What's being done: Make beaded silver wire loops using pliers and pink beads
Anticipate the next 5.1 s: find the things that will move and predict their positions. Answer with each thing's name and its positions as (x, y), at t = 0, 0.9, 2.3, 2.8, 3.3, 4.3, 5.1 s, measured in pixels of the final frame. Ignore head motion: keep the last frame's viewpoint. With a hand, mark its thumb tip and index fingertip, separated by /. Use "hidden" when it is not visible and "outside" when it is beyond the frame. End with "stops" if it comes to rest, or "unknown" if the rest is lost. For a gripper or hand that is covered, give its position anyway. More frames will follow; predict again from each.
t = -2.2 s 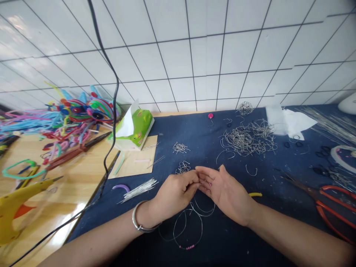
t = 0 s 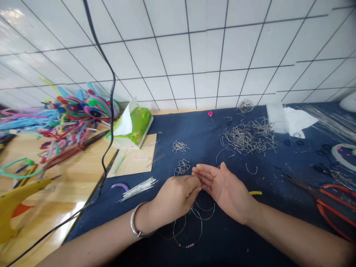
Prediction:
silver wire loop with pink beads: (204, 200) (205, 200) (206, 201) (199, 203) (191, 182) (205, 183) (205, 183)
handful of small pink beads: (209, 181) (209, 181) (208, 182) (211, 182) (207, 181) outside outside
left hand: (198, 187)/(196, 193) (196, 191)/(196, 196) (197, 192)/(197, 197) (204, 192)/(210, 183) (186, 163)/(188, 163) (197, 172)/(198, 170) (197, 171)/(198, 170)
right hand: (224, 162)/(200, 166) (222, 163)/(199, 166) (220, 165)/(197, 168) (223, 160)/(202, 166) (220, 159)/(198, 166) outside outside

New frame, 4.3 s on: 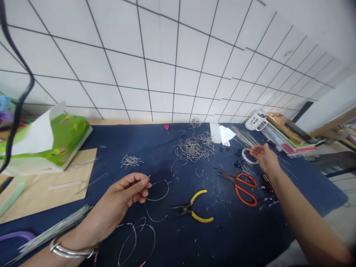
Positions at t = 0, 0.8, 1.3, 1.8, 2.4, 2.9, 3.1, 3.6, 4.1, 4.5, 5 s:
silver wire loop with pink beads: (157, 191) (158, 191) (158, 190) (155, 185) (143, 193) (154, 177) (156, 175) (155, 177) (154, 179) stops
handful of small pink beads: (258, 153) (250, 155) stops
left hand: (149, 182)/(150, 180) (150, 181)/(151, 180) (149, 181)/(150, 180) (145, 179)/(147, 177) (138, 175)/(141, 176) (141, 175)/(148, 176) (142, 176)/(150, 177) (152, 187)/(158, 185) (154, 187)/(159, 186) (155, 188)/(158, 187) (157, 190)/(158, 189)
right hand: (267, 144)/(258, 147) (272, 142)/(253, 143) (255, 148)/(252, 147) (241, 148)/(241, 144) (151, 190)/(150, 193) (165, 172)/(168, 184) (167, 171)/(171, 183) (166, 173)/(169, 187) stops

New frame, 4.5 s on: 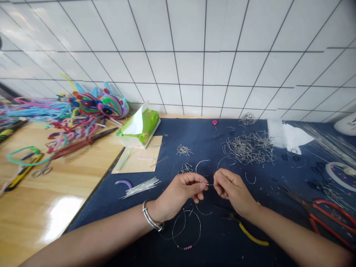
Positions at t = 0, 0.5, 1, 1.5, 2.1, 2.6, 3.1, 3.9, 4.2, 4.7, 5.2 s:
silver wire loop with pink beads: (205, 175) (205, 176) (203, 180) (199, 183) (203, 184) (204, 189) (205, 184) (208, 194) (205, 182) (205, 189) (206, 193)
yellow-handled pliers: (238, 220) (238, 220) (238, 220) (238, 220) (238, 220) (238, 220) (238, 220) (243, 195) (240, 194) (229, 197) (231, 201)
left hand: (206, 184)/(209, 184) (208, 187)/(208, 186) (204, 179)/(207, 180) (190, 169)/(197, 173) (198, 176)/(199, 177) (202, 181)/(201, 184) (199, 175)/(198, 179) (201, 182)/(200, 185) (199, 180)/(198, 182) (203, 189)/(204, 189) (203, 189)/(208, 194)
right hand: (217, 174)/(218, 188) (216, 174)/(217, 188) (213, 177)/(217, 192) (212, 182)/(207, 184) (213, 181)/(210, 179) (210, 185)/(211, 183) (220, 184)/(218, 177) (256, 208)/(241, 194) (238, 205)/(237, 197) (227, 205)/(227, 203) (225, 211)/(228, 205)

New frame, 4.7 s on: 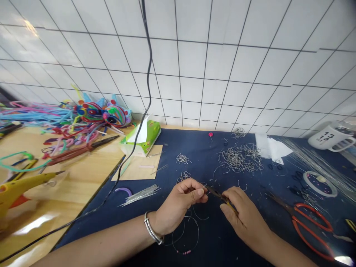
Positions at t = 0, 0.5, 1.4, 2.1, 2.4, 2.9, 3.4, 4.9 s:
silver wire loop with pink beads: (205, 191) (206, 193) (201, 208) (202, 188) (204, 193) (204, 191) (205, 194) (205, 193)
yellow-handled pliers: (224, 199) (226, 203) (224, 211) (228, 195) (231, 195) (230, 195) (231, 200) (228, 200)
left hand: (203, 191)/(204, 191) (204, 191)/(207, 195) (206, 192)/(215, 191) (200, 182)/(201, 187) (202, 185)/(203, 191) (200, 181)/(200, 189) (203, 186)/(203, 192) (202, 184)/(205, 191)
right hand: (223, 205)/(223, 204) (222, 210)/(224, 206) (224, 218)/(222, 218) (227, 203)/(226, 193) (229, 200)/(229, 194) (232, 198)/(229, 200) (230, 205)/(229, 202) (228, 205)/(228, 207)

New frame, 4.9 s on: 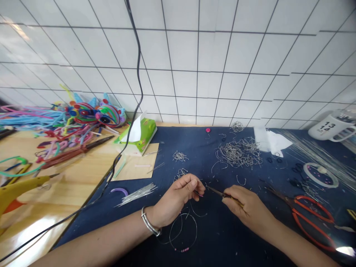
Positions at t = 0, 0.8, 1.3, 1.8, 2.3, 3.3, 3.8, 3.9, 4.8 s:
silver wire loop with pink beads: (200, 190) (200, 201) (200, 205) (199, 204) (200, 205) (204, 205) (201, 203) (202, 202) (199, 196)
left hand: (197, 181)/(201, 187) (198, 183)/(201, 190) (201, 186)/(202, 195) (204, 190)/(203, 195) (204, 191)/(206, 195) (206, 195)/(208, 199) (204, 193)/(206, 199) (204, 193)/(205, 198) (203, 192)/(203, 196)
right hand: (225, 200)/(225, 202) (231, 198)/(232, 187) (231, 198)/(230, 189) (231, 197)/(230, 190) (235, 194)/(230, 190) (241, 188)/(233, 184) (236, 188)/(230, 184) (233, 190)/(231, 184) (223, 201)/(227, 194)

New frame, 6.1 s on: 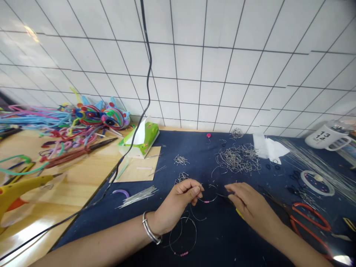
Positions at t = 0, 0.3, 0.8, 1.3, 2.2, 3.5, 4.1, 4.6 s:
yellow-handled pliers: (236, 205) (247, 192) stops
right hand: (232, 196)/(226, 189) (217, 187)/(209, 186) (208, 185)/(206, 187) (205, 187)/(205, 190) (208, 189)/(208, 191) (208, 192)/(209, 193) stops

